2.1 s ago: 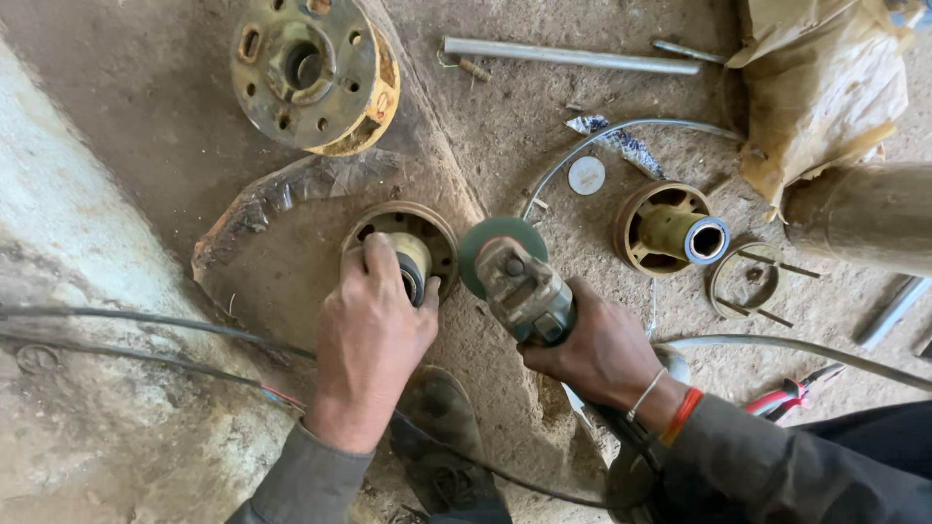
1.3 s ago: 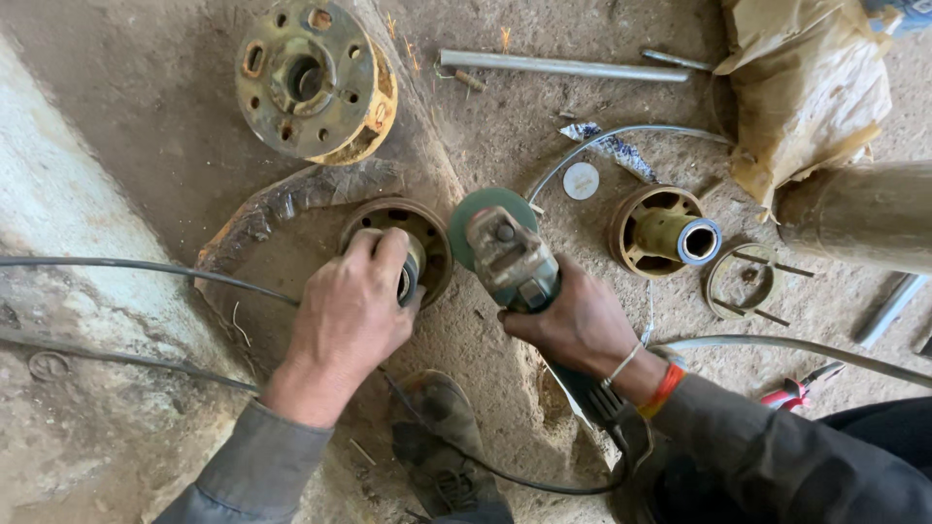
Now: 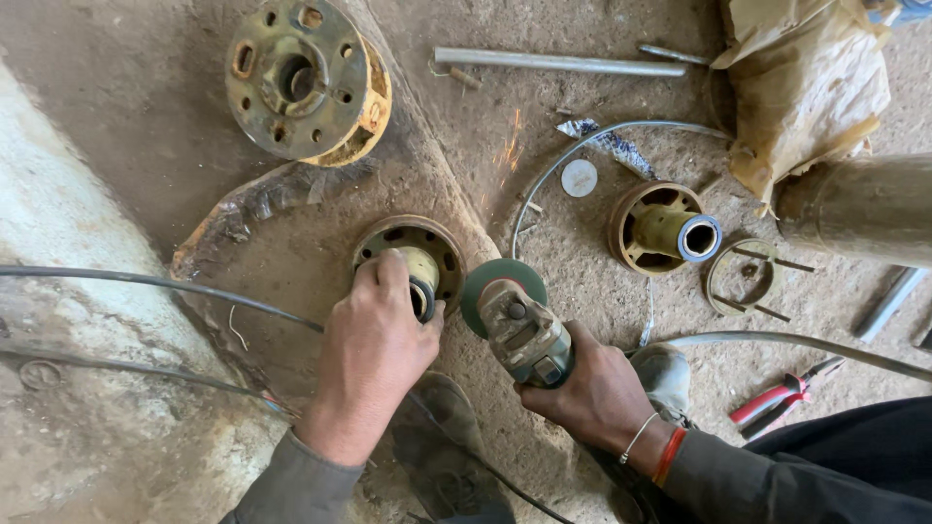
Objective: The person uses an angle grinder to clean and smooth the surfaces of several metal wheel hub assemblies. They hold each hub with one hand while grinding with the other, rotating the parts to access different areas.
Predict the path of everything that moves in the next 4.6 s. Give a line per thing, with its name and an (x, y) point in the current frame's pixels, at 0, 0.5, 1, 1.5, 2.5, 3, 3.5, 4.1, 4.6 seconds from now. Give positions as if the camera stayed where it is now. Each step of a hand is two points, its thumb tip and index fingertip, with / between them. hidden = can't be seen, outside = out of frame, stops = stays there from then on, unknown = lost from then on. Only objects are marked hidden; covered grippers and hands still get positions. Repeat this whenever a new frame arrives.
teal angle grinder: (539, 355) (546, 315) (541, 328) (518, 255) (527, 266) (530, 272) (533, 272) (527, 255) (534, 267)
rusty flanged metal hub: (409, 272) (406, 274) (406, 270) (402, 269) (394, 262) (391, 254) (392, 248) stops
left hand: (443, 302)/(396, 263) (436, 303)/(390, 264) (436, 303)/(386, 260) (415, 310)/(402, 256) (397, 294)/(387, 251) (405, 288)/(390, 241) (414, 283)/(383, 237) (413, 289)/(390, 238) (426, 279)/(385, 238)
right hand: (524, 393)/(554, 340) (524, 358)/(560, 310) (524, 370)/(557, 319) (500, 289)/(531, 228) (505, 306)/(537, 246) (505, 309)/(540, 260) (506, 313)/(540, 259) (505, 297)/(542, 251) (511, 306)/(544, 256)

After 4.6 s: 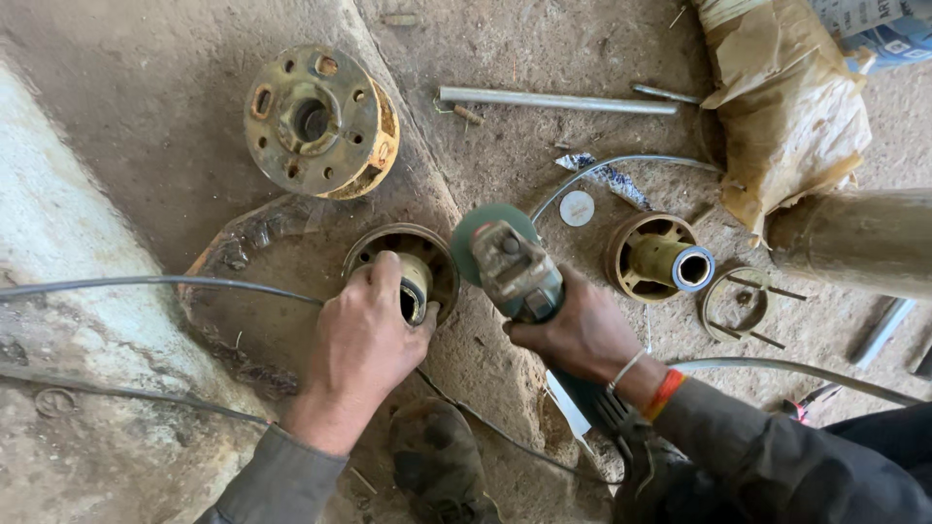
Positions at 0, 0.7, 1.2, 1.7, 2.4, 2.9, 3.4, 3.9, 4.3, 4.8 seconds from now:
teal angle grinder: (534, 297) (629, 236) (624, 245) (604, 246) (629, 287) (584, 330) (599, 323) (567, 247) (556, 237) (572, 247)
rusty flanged metal hub: (402, 279) (394, 276) (441, 244) (420, 264) (419, 265) (420, 264) (414, 266) (404, 258) (398, 258) (407, 244)
left hand: (430, 309)/(391, 270) (436, 268)/(421, 233) (428, 228)/(448, 214) (365, 242)/(392, 214) (317, 304)/(327, 274) (344, 248)/(383, 283) (327, 276)/(351, 243) (303, 233)/(341, 215) (320, 248)/(358, 233) (342, 251)/(347, 216)
right hand: (512, 336)/(543, 286) (598, 227)/(611, 215) (595, 243)/(601, 233) (573, 252)/(576, 243) (598, 315)/(605, 295) (539, 361)/(564, 315) (556, 357)/(581, 309) (531, 296)/(561, 257) (524, 276)/(549, 245) (545, 300)/(531, 276)

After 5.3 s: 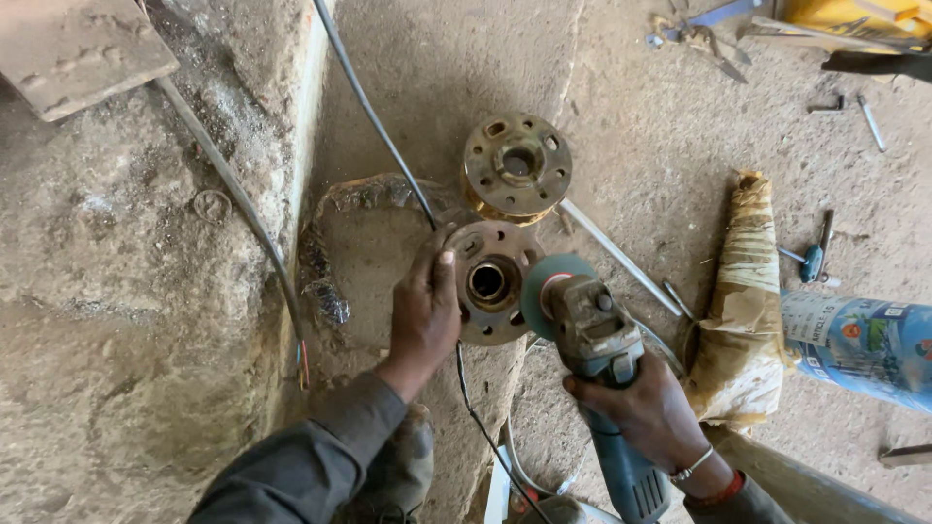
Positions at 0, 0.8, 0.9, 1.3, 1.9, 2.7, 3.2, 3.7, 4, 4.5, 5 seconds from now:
teal angle grinder: (607, 371) (615, 355) (613, 375) (615, 335) (610, 347) (603, 376) (586, 393) (584, 391) (620, 342) (612, 358) (610, 360)
rusty flanged metal hub: (488, 282) (487, 269) (487, 269) (487, 266) stops
left hand: (446, 251)/(454, 223) (463, 203)/(464, 223) (444, 232)/(450, 213) (474, 203)/(482, 185) (457, 209)/(465, 196) (437, 235)/(436, 208) (439, 239)/(438, 210) (435, 233)/(431, 211) (460, 208)/(468, 199) (469, 209)/(487, 188) (445, 220)/(454, 202)
right hand: (571, 386)/(585, 356) (579, 373)/(595, 353) (573, 398)/(584, 372) (586, 350)/(599, 333) (578, 365)/(598, 361) (572, 398)/(585, 354) (559, 417)/(585, 372) (555, 416)/(574, 350) (583, 367)/(582, 344) (575, 390)/(566, 371) (576, 382)/(593, 349)

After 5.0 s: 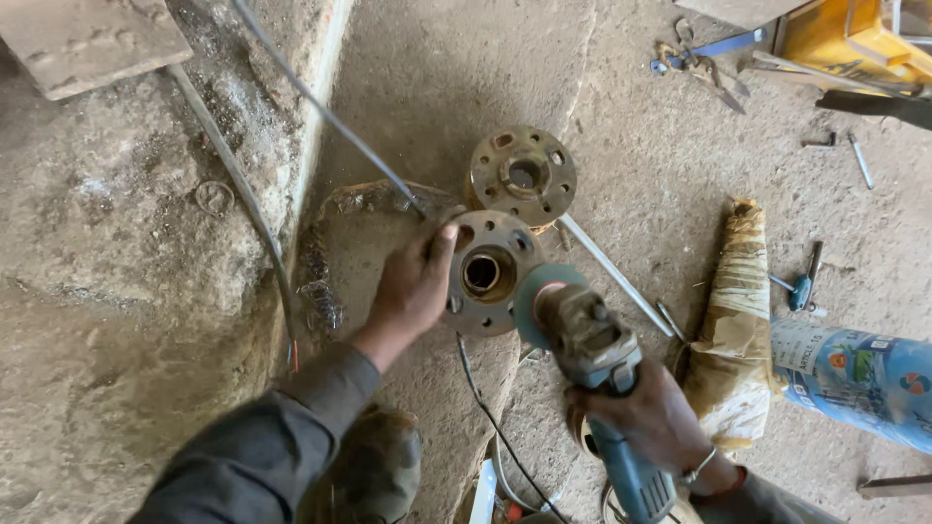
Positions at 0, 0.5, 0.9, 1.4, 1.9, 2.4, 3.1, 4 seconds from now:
teal angle grinder: (604, 378) (599, 393) (583, 409) (596, 384) (600, 384) (613, 372) (587, 404) (612, 357)
left hand: (449, 229)/(457, 211) (437, 257)/(432, 228) (440, 257)/(428, 227) (440, 230)/(439, 213) (447, 213)/(452, 212) (456, 193)/(452, 173) (434, 260)/(425, 231) (456, 200)/(458, 185)
right hand: (570, 399)/(587, 366) (570, 418)/(585, 382) (557, 440)/(561, 366) (570, 416)/(577, 346) (575, 410)/(582, 365) (583, 400)/(598, 355) (556, 435)/(574, 362) (584, 393)/(568, 368)

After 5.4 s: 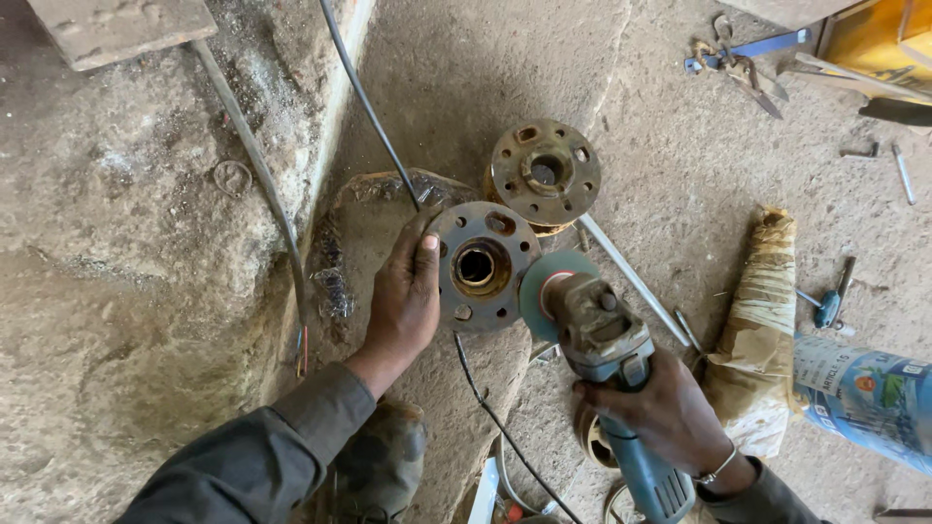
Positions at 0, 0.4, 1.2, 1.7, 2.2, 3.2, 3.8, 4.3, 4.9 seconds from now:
teal angle grinder: (615, 370) (620, 366) (573, 428) (593, 408) (598, 401) (584, 412) (616, 412) (610, 369) (583, 401)
left hand: (430, 240)/(435, 206) (466, 214)/(478, 196) (432, 242)/(444, 234) (419, 271)/(418, 236) (420, 270)/(418, 234) (422, 245)/(424, 211) (418, 251)/(418, 216) (434, 221)/(447, 198) (416, 216)/(412, 192)
right hand: (575, 399)/(587, 365) (589, 393)/(601, 373) (542, 458)/(563, 392) (561, 442)/(534, 416) (545, 435)/(558, 384) (552, 442)/(584, 368) (587, 432)/(602, 368) (560, 404)/(572, 356) (553, 431)/(568, 355)

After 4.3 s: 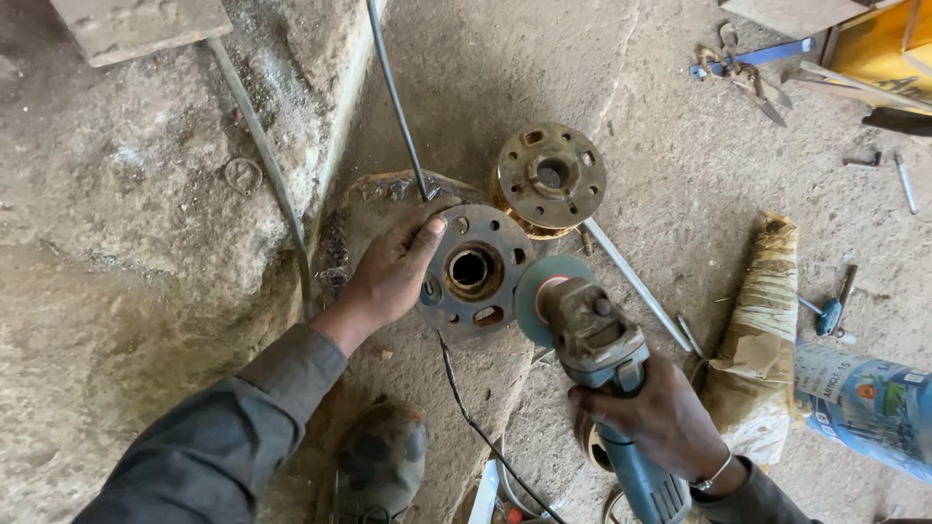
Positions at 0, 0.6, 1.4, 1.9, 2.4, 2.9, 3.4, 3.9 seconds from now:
teal angle grinder: (613, 373) (586, 405) (618, 371) (602, 386) (578, 410) (564, 418) (570, 415) (582, 401)
left hand: (440, 223)/(453, 200) (423, 217)/(419, 193) (430, 240)/(434, 207) (433, 227)/(446, 203) (431, 231)/(443, 206) (423, 235)/(437, 206) (412, 281)/(405, 245) (411, 281)/(404, 245)
right hand: (563, 407)/(575, 359) (556, 434)/(572, 359) (583, 415)/(573, 382) (563, 418)/(592, 359) (545, 435)/(591, 367) (530, 446)/(560, 370) (550, 447)/(577, 388) (542, 436)/(579, 358)

